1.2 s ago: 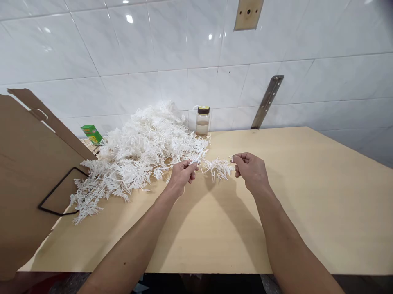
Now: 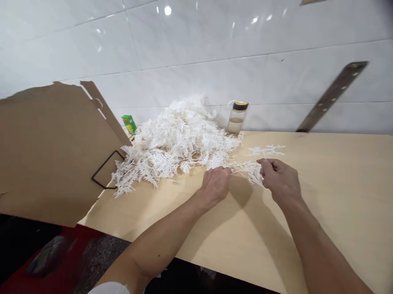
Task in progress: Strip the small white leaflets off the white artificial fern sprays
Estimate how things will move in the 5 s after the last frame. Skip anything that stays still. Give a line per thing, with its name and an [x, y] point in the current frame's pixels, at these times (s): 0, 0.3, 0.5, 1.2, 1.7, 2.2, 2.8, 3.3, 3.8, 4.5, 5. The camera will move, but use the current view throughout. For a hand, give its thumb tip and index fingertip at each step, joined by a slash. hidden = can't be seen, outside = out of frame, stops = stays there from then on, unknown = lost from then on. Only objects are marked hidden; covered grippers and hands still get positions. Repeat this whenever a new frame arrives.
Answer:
white artificial fern spray: [241, 171] [244, 176] [238, 168] [234, 175] [231, 174] [227, 176] [227, 167] [233, 166] stops
left hand: [231, 178]/[235, 181] [242, 173]/[240, 176] [233, 161]/[230, 168] [242, 174]/[233, 177] [236, 166]/[231, 169] [231, 176]/[227, 177] [214, 160]/[219, 158] [232, 171]/[232, 162] [231, 166]/[230, 165] [234, 170]/[231, 171] [231, 170]/[232, 168]

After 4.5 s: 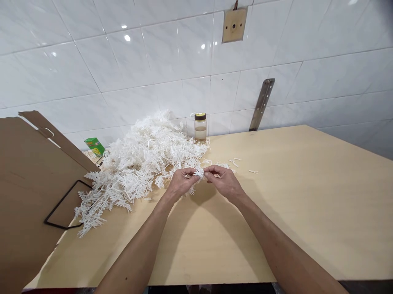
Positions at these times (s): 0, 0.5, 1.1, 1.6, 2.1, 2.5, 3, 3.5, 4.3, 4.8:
left hand: [200, 177]/[199, 178] [199, 177]/[200, 175] [201, 179]/[202, 177] [198, 180]/[197, 186] [197, 178]/[199, 182] [192, 175]/[195, 177] [194, 176]/[195, 180] [199, 178]/[202, 180] [198, 181]/[201, 185] [197, 180]/[198, 185]
right hand: [205, 173]/[203, 173] [204, 173]/[203, 176] [207, 171]/[205, 176] [213, 173]/[210, 175] [215, 171]/[218, 178] [218, 168]/[219, 176] [206, 174]/[202, 175] [205, 174]/[204, 177] [208, 175]/[207, 181] [208, 174]/[209, 181]

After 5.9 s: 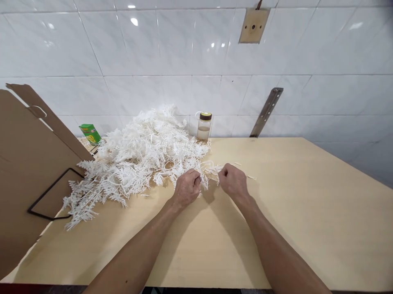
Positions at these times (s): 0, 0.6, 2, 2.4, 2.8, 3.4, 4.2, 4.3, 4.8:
white artificial fern spray: [206, 176] [205, 173] [202, 178] [198, 170] [195, 170] [196, 173] [199, 176] stops
small white fern sprig cluster: hidden hidden hidden [220, 174] [219, 170] [235, 173] stops
left hand: [197, 179]/[199, 185] [195, 177]/[196, 184] [196, 182]/[197, 187] [190, 176]/[191, 182] [191, 175]/[192, 180] [194, 177]/[197, 182] [197, 181]/[199, 186] stops
right hand: [223, 174]/[221, 177] [226, 168]/[225, 171] [210, 175]/[209, 180] [240, 168]/[238, 169] [208, 175]/[202, 172] [207, 177]/[202, 175] [203, 181]/[204, 180] [204, 182]/[204, 180] [207, 185]/[205, 181]

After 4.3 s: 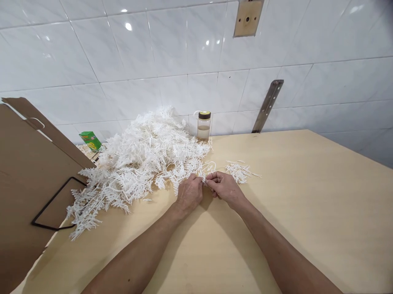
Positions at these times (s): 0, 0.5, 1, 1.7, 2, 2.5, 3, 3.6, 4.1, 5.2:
white artificial fern spray: [201, 176] [203, 178] [201, 178] [201, 177] [201, 178] [202, 179] [203, 183] [202, 185] stops
left hand: [199, 182]/[202, 187] [199, 184]/[203, 186] [200, 183]/[202, 185] [198, 182]/[202, 185] [199, 183]/[203, 182] [199, 183]/[206, 179] [207, 181]/[207, 181] [208, 182]/[202, 187] [206, 182]/[200, 188] [204, 182]/[198, 188]
right hand: [207, 183]/[207, 181] [210, 186]/[207, 182] [205, 182]/[205, 182] [204, 180]/[205, 184] [204, 180]/[203, 184] [204, 181]/[206, 185] [209, 182]/[209, 185] [208, 183]/[206, 186] [208, 184]/[208, 188] [231, 179]/[230, 183]

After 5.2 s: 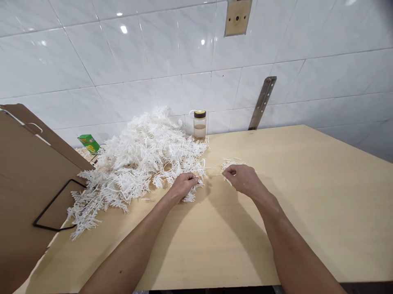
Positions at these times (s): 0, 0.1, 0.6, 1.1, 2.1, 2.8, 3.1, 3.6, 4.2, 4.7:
white artificial fern spray: [196, 184] [196, 185] [197, 185] [199, 184] [195, 184] [200, 183] [197, 183] [198, 181] [197, 181] [200, 176]
left hand: [200, 180]/[194, 186] [200, 180]/[195, 185] [200, 179]/[197, 185] [197, 184]/[196, 189] [198, 178]/[195, 182] [201, 179]/[199, 184] [200, 175]/[199, 180] [200, 179]/[198, 176] [198, 175]/[196, 176] [201, 179]/[200, 178]
right hand: [226, 176]/[225, 180] [216, 180]/[216, 186] [203, 183]/[204, 188] [205, 187]/[204, 191] [203, 181]/[200, 181] [223, 172]/[222, 176] [236, 166]/[236, 170] [206, 172]/[205, 173] [203, 180]/[204, 186] [206, 175]/[205, 176]

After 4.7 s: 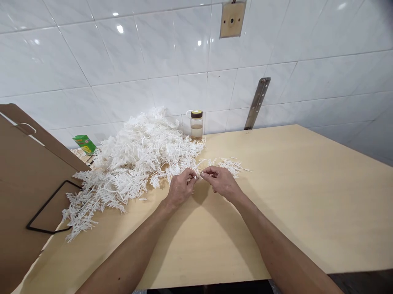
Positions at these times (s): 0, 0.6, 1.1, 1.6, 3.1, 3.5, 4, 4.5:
right hand: [202, 174]/[202, 176] [205, 174]/[204, 176] [203, 174]/[201, 178] [208, 171]/[207, 174] [201, 177]/[200, 179] [201, 178]/[200, 180] [202, 177]/[201, 179] [222, 165]/[221, 163]

